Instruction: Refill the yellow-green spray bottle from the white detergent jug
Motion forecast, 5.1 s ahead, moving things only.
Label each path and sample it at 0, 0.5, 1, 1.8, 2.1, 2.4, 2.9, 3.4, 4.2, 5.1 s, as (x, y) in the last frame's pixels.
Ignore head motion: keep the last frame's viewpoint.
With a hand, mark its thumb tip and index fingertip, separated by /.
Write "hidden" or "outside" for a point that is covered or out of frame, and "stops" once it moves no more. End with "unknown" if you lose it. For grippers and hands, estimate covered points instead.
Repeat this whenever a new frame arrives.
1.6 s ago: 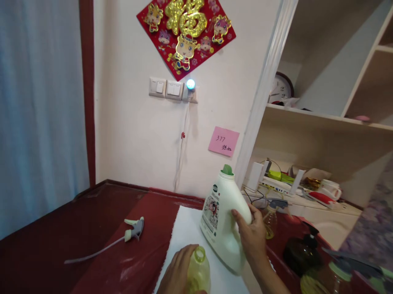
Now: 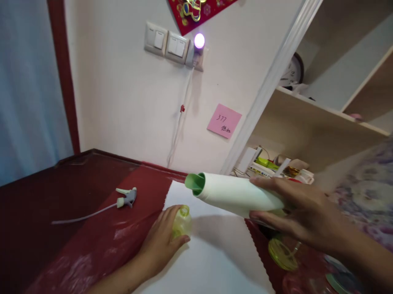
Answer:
yellow-green spray bottle body: (181, 225) (179, 217) (177, 215) (178, 220) stops
white detergent jug with green spout: (246, 198) (253, 204) (252, 206) (256, 208) (256, 209) (257, 210) stops
left hand: (183, 234)/(181, 208) (183, 226)/(180, 199) (181, 225)/(180, 200) (182, 231)/(181, 203) stops
right hand: (256, 209)/(251, 185) (249, 213)/(242, 194) (245, 214)/(236, 196) (247, 217)/(235, 201) stops

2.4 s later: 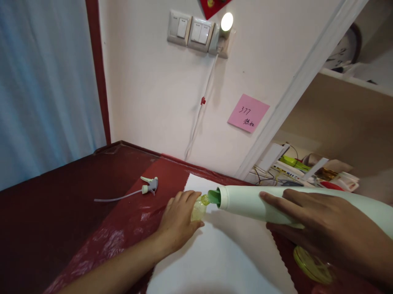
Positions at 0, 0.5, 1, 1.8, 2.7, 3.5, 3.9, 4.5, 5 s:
yellow-green spray bottle body: (198, 210) (199, 209) (198, 209) (198, 209) (198, 209) (210, 201) (214, 213) (213, 216) (213, 216)
white detergent jug with green spout: (292, 210) (292, 210) (293, 210) (293, 209) (294, 210) (302, 211) (294, 212) (251, 209) (263, 203)
left hand: (201, 222)/(202, 194) (201, 221)/(201, 194) (200, 220)/(201, 194) (200, 218)/(201, 194) (200, 219)/(202, 194) (216, 207)/(208, 181) (218, 217)/(212, 192) (155, 179)/(150, 166) (153, 189)/(153, 190)
right hand: (281, 214)/(264, 200) (282, 214)/(264, 200) (282, 213)/(265, 201) (283, 213)/(265, 202) (279, 215)/(262, 200) (327, 213)/(337, 191) (317, 219)/(330, 203) (269, 204)/(274, 198) (237, 234)/(245, 216)

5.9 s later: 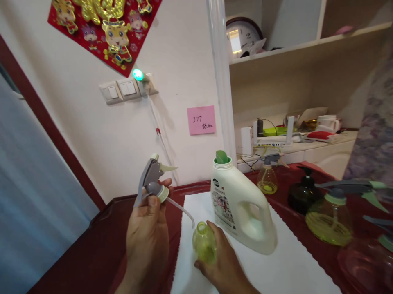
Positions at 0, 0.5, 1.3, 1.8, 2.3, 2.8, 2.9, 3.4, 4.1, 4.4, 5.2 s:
grey trigger spray head with tube: (153, 180) (171, 177) (190, 214) (194, 216) (197, 215) (203, 216) (200, 219) (201, 230) stops
left hand: (157, 189)/(158, 187) (177, 187)/(175, 185) (195, 222)/(190, 215) (201, 226)/(195, 218) (202, 225)/(198, 219) (201, 229)/(202, 222) (203, 230)/(203, 221) (204, 237)/(204, 223) (209, 237)/(205, 222) stops
right hand: (202, 263)/(207, 222) (200, 265)/(205, 221) (200, 265)/(206, 220) (200, 265)/(205, 221) (201, 264)/(207, 221) (212, 216)/(187, 212) (207, 215)/(187, 218) (198, 227)/(198, 233) (200, 227)/(200, 230) (201, 224)/(200, 230) (199, 226)/(197, 229)

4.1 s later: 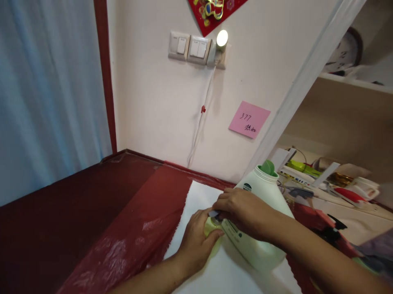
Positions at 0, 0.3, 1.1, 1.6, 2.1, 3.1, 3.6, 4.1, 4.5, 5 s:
grey trigger spray head with tube: (216, 216) (217, 214) (216, 215) (214, 212) (213, 209) (211, 199) (213, 199) (213, 197) (212, 201) (215, 195)
left hand: (220, 228)/(219, 213) (222, 229)/(220, 213) (219, 228)/(217, 212) (221, 217)/(214, 209) (218, 213)/(214, 209) (223, 213)/(212, 207) (223, 218)/(216, 204) (220, 218)/(214, 205) (221, 218)/(214, 205) (219, 217)/(211, 202)
right hand: (218, 215)/(217, 218) (221, 213)/(217, 218) (217, 214)/(214, 215) (217, 214)/(215, 214) (217, 210)/(213, 209) (213, 203)/(213, 202) (216, 202)/(216, 201) (215, 204)/(218, 203) (218, 214)/(217, 205) (215, 207)/(217, 197)

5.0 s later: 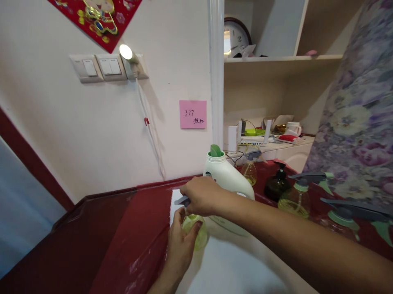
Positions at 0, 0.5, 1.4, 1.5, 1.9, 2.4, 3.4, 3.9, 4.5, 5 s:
grey trigger spray head with tube: (184, 202) (184, 205) (184, 208) (184, 207) (184, 203) (183, 206) (182, 203) (179, 200) (190, 206) (197, 216)
right hand: (186, 213)/(187, 202) (187, 212)/(189, 204) (185, 211)/(186, 206) (185, 211)/(186, 206) (189, 211)/(187, 203) (190, 213)/(186, 204) (187, 214)/(183, 200) (185, 210)/(182, 200) (180, 201)/(185, 193) (198, 206)/(185, 193)

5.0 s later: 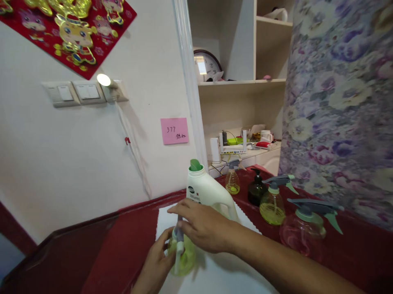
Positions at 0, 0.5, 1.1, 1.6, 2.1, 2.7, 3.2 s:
yellow-green spray bottle body: (184, 256) (180, 260) (182, 260) (182, 261) (182, 262) (184, 264) (181, 269)
grey trigger spray head with tube: (179, 237) (173, 222) (171, 223) (170, 225) stops
left hand: (184, 244)/(182, 228) (185, 252)/(182, 232) (187, 255)/(181, 234) (188, 257)/(182, 231) (189, 254)/(181, 231) (184, 237)/(183, 234) (188, 234)/(179, 235)
right hand: (180, 226)/(167, 213) (176, 225)/(179, 224) (171, 226)/(176, 223) (172, 229)/(175, 226) (170, 230)/(174, 227) (173, 230)/(175, 231) (171, 230)/(174, 231)

